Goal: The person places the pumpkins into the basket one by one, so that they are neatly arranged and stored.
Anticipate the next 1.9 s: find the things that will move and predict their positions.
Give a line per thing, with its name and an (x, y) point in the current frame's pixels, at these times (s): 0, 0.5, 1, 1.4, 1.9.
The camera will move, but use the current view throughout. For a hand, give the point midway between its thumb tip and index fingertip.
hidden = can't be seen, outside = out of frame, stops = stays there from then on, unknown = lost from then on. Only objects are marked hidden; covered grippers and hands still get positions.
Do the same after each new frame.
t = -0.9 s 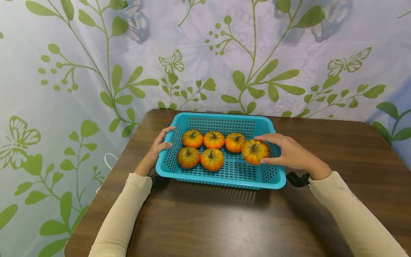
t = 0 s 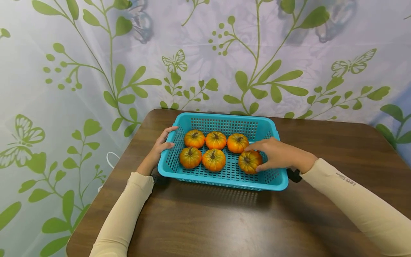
small orange pumpkin: (250, 162) (246, 164) (241, 164) (239, 162) (238, 162)

